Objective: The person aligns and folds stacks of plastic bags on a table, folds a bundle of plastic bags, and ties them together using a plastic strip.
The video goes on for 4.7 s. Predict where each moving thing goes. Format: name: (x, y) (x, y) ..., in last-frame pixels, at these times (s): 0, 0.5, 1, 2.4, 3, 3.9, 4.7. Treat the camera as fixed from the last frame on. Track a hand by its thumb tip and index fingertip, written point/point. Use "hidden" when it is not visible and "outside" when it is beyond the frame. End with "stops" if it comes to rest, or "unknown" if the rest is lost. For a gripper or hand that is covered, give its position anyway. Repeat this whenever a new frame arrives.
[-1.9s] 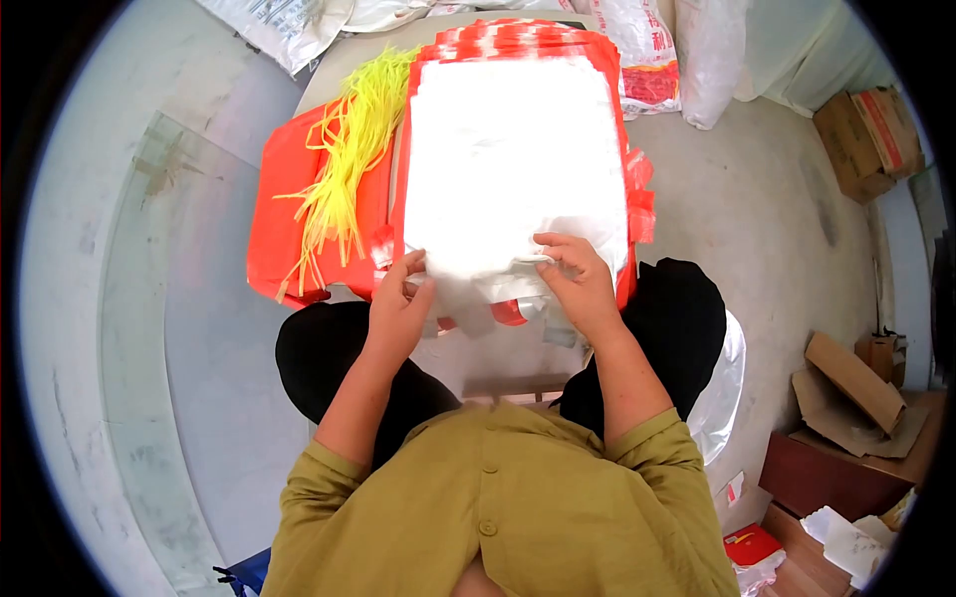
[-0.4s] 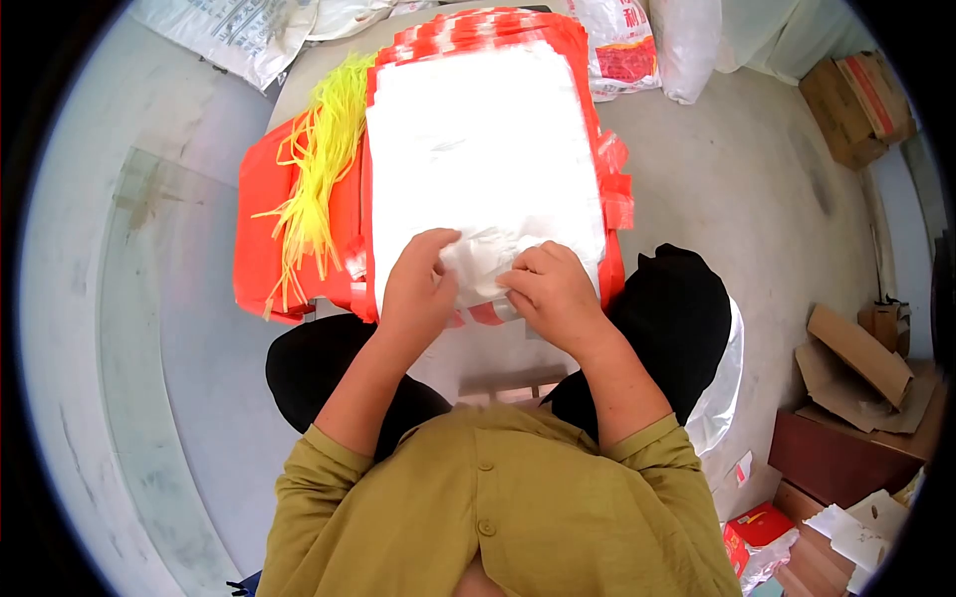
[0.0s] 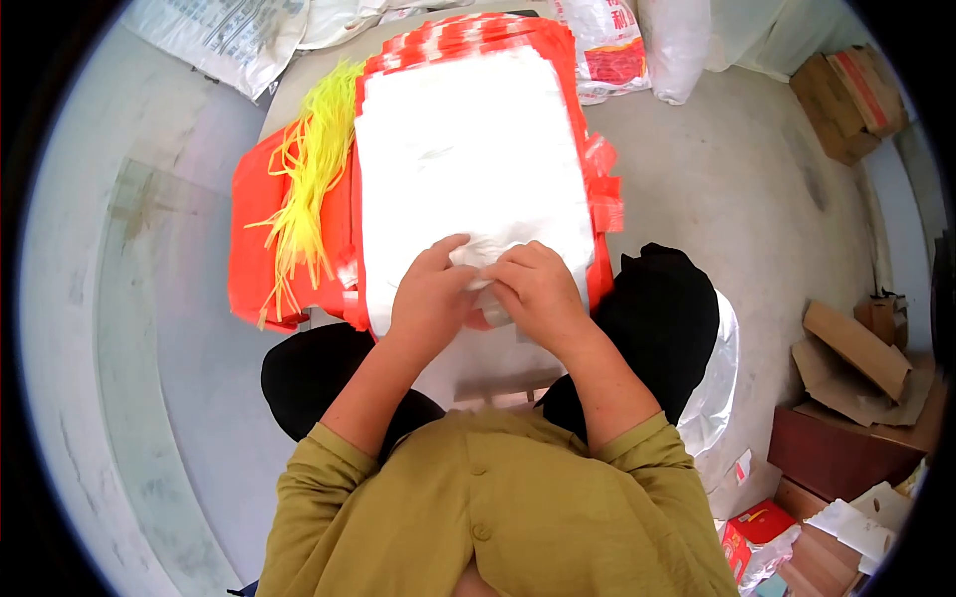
left hand: (470, 293)/(475, 270) (456, 263)/(461, 260) (464, 289)/(476, 274) (461, 312)/(476, 295) (470, 299)/(471, 286) (456, 296)/(471, 266) (441, 306)/(455, 287)
right hand: (496, 286)/(488, 272) (579, 240)/(586, 209) (579, 304)/(564, 279) (503, 258)/(478, 227) (508, 269)/(499, 249) (509, 285)/(491, 267) (519, 303)/(509, 277)

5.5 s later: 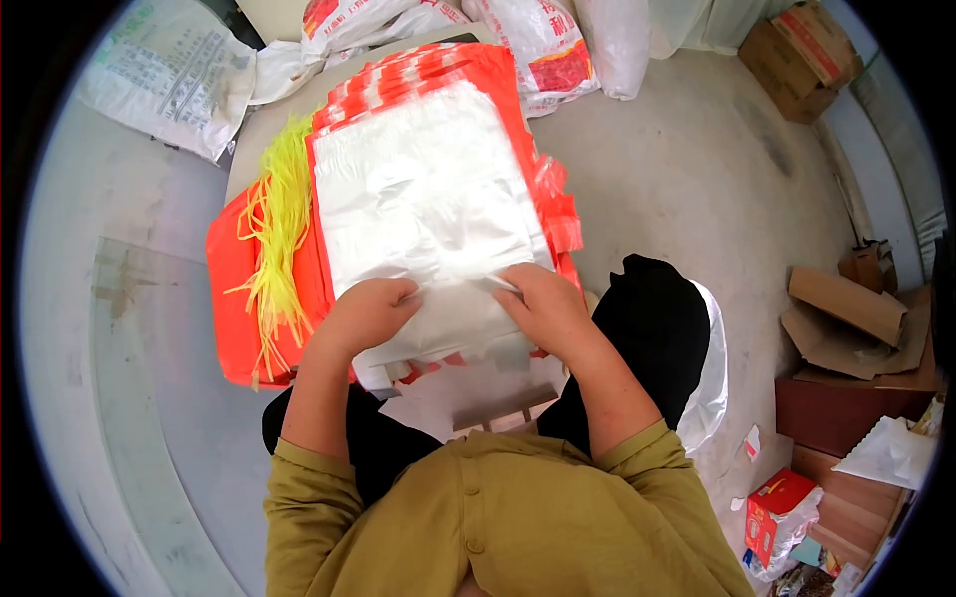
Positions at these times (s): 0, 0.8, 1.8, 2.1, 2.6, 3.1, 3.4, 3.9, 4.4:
bundle of white plastic bags: (445, 296) (440, 296) (444, 314) (449, 311) (446, 302) (448, 295) (449, 293) (455, 295) (478, 282)
left hand: (416, 302)/(408, 302) (414, 304)/(402, 281) (372, 352)/(387, 325) (367, 337)/(376, 320) (369, 321)/(352, 283) (366, 299)/(355, 269) (426, 327)/(429, 284) (448, 323)/(460, 283) (440, 301)/(448, 272)
right hand: (499, 294)/(504, 285) (486, 339)/(459, 300) (524, 311)/(508, 288) (524, 308)/(523, 285) (533, 275)/(538, 263) (536, 268)/(543, 256) (537, 266)/(543, 240) (538, 269)/(532, 268) (599, 246)/(554, 226)

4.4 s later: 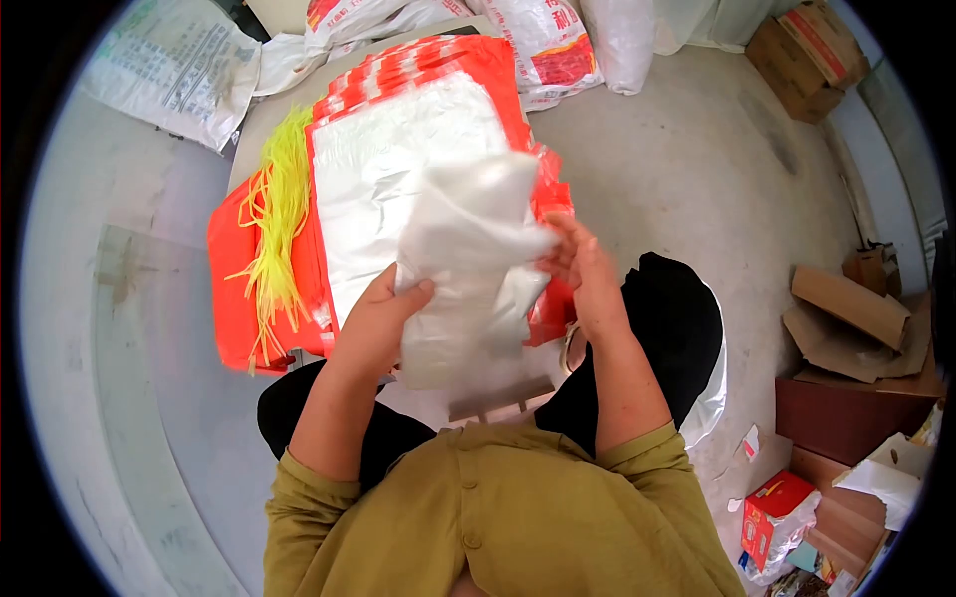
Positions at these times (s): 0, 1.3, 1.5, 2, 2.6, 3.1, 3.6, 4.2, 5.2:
bundle of white plastic bags: (466, 266) (473, 298) (477, 304) (486, 312) (494, 325) (494, 322) (496, 325) (485, 305) (463, 297)
left hand: (428, 283)/(437, 256) (474, 329)/(469, 302) (483, 336)/(476, 305) (496, 365)/(478, 322) (496, 376)/(488, 333) (495, 370)/(487, 330) (500, 380)/(498, 344) (496, 360)/(496, 327) (425, 322)/(431, 312)
right hand: (588, 231)/(545, 212) (483, 296)/(487, 265) (485, 288)/(492, 269) (480, 281)/(487, 265) (489, 271)/(505, 257) (498, 292)/(518, 238) (490, 268)/(490, 212) (496, 297)/(488, 254) (482, 315)/(462, 278)

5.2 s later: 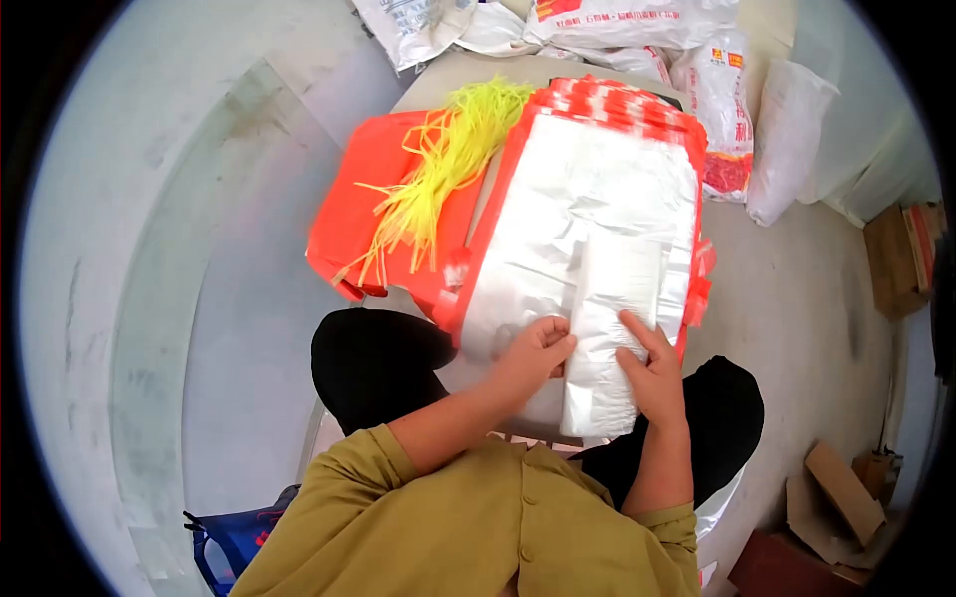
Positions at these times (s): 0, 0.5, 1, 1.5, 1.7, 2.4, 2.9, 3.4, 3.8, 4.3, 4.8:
bundle of white plastic bags: (612, 331) (618, 325) (612, 316) (612, 312) (601, 318) (639, 318) (635, 315) (646, 314) (640, 315) stops
yellow plastic strip: hidden hidden hidden (489, 221) (544, 250) (590, 277) (597, 302) (608, 310) (614, 290) (603, 300) (602, 300)
left hand: (574, 334)/(575, 329) (457, 278)/(438, 253) (455, 265)/(436, 241) (487, 280)/(499, 269) (550, 330)/(575, 333) (615, 337)/(607, 293) (616, 334)/(616, 306) (619, 336)/(624, 303) (583, 328)/(600, 299) (577, 304)/(574, 298) (577, 309)/(577, 301)
right hand: (618, 354)/(619, 315) (626, 338)/(633, 303) (620, 331)/(625, 297) (622, 328)/(627, 292) (615, 332)/(616, 295) (662, 329)/(680, 294) (698, 354)/(699, 349) (638, 325)/(626, 300) (626, 314)/(614, 290) (609, 317)/(606, 292) (602, 318)/(600, 298)

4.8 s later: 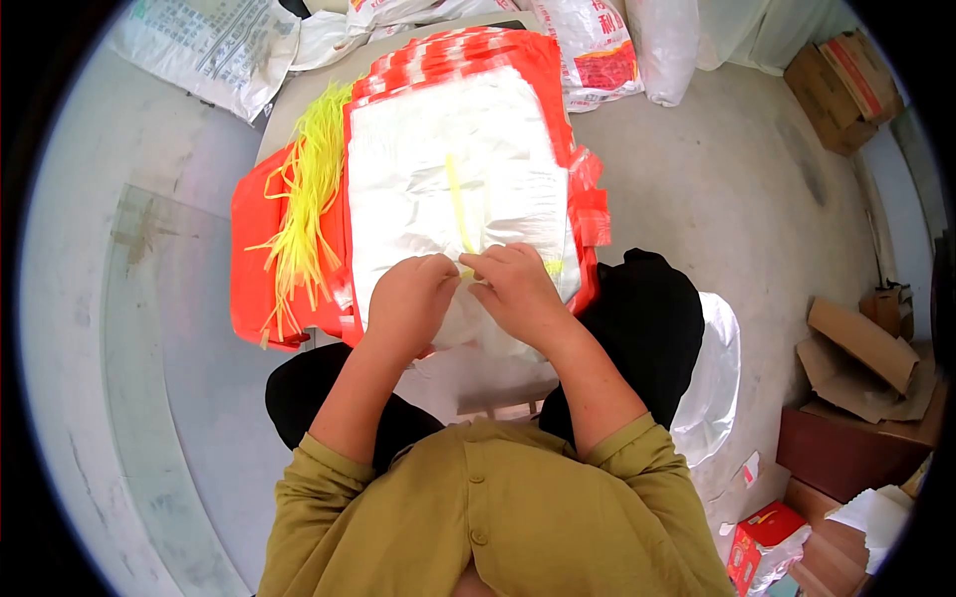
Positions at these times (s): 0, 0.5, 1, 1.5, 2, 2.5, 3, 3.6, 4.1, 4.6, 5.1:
bundle of white plastic bags: (518, 266) (522, 265) (516, 263) (510, 274) stops
yellow plastic strip: (471, 266) (493, 255) (484, 247) (484, 266) (487, 264) (465, 274) (457, 266) (474, 266) stops
left hand: (449, 285)/(445, 278) (470, 272)/(471, 257) (479, 266)/(473, 265) (473, 260)/(477, 261) (466, 264)/(453, 268) (463, 269)/(453, 273) (441, 280)/(430, 285) (463, 275)/(473, 250) (473, 265)/(473, 268) (475, 275)/(474, 278) (470, 265)/(472, 271)
right hand: (477, 283)/(465, 265) (484, 263)/(482, 261) (503, 265)/(492, 254) (494, 274)/(479, 249) (516, 275)/(512, 265) (474, 279)/(475, 270) (472, 276)/(480, 272) (482, 270)/(488, 272) (487, 278)/(491, 265) (496, 270)/(484, 258) (492, 276)/(484, 269)

